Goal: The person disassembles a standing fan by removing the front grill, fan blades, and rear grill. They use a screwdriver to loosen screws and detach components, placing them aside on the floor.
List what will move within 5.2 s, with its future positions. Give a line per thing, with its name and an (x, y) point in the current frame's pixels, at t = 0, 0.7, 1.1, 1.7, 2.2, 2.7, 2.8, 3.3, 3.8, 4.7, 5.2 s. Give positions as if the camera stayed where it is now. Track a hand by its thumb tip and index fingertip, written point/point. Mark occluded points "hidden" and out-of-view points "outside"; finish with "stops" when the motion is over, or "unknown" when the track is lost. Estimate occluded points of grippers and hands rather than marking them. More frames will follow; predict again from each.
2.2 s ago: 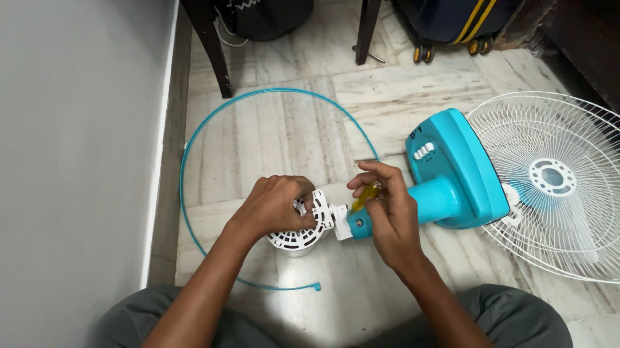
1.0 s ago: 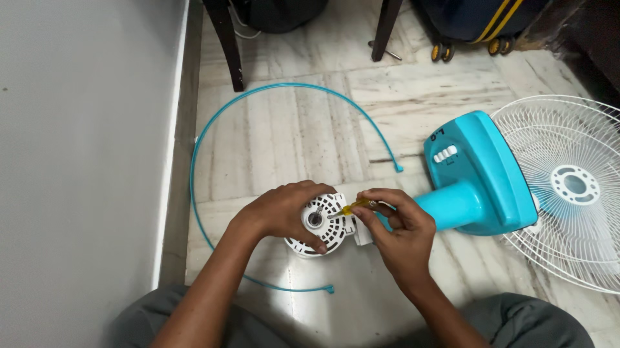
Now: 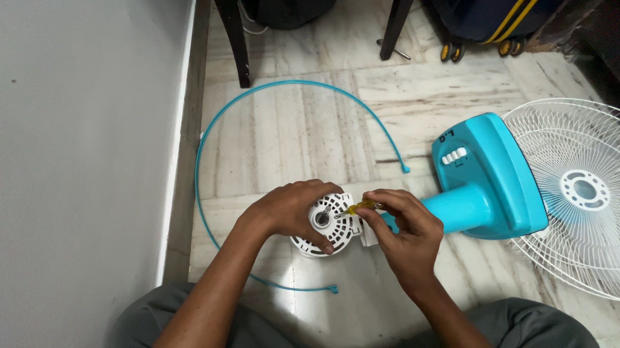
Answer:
yellow-handled screwdriver: (356, 208) (353, 203) (353, 205) (352, 208) (346, 210) (341, 211) (343, 214) (337, 219) (347, 209) (353, 207) (353, 206)
right hand: (363, 211)/(369, 193) (364, 210)/(362, 183) (352, 210)/(355, 187) (344, 213)/(354, 194) (345, 216)/(354, 193) (348, 220)/(346, 200) (335, 221)/(343, 200) (334, 228)/(328, 199) (346, 217)/(341, 204) (342, 212)/(347, 184) (338, 213)/(344, 184)

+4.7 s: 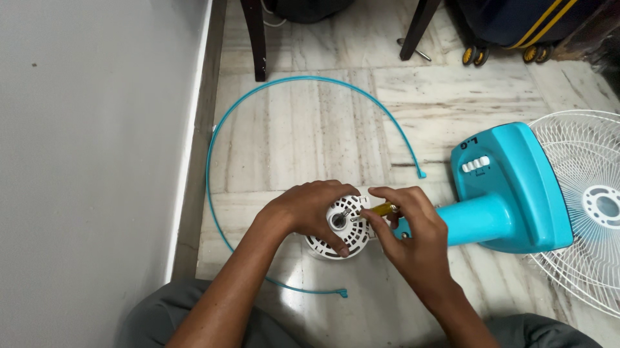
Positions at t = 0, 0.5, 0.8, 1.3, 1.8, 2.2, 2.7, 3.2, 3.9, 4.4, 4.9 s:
right hand: (366, 215)/(373, 186) (362, 215)/(371, 187) (384, 221)/(377, 189) (355, 230)/(358, 219) (360, 226)/(358, 217) stops

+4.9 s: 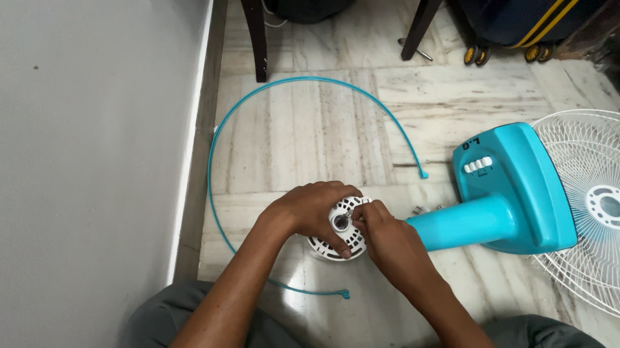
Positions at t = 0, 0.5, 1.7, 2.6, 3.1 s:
yellow-handled screwdriver: hidden hidden hidden (419, 210) (386, 227)
left hand: (341, 260)/(357, 203) (370, 230)/(375, 187) (230, 170)/(226, 171) (272, 156)/(277, 152) (329, 270)/(351, 179)
right hand: (360, 227)/(361, 218) (378, 217)/(381, 210) (368, 233)/(377, 228) (410, 213)/(403, 184) (384, 230)/(399, 211)

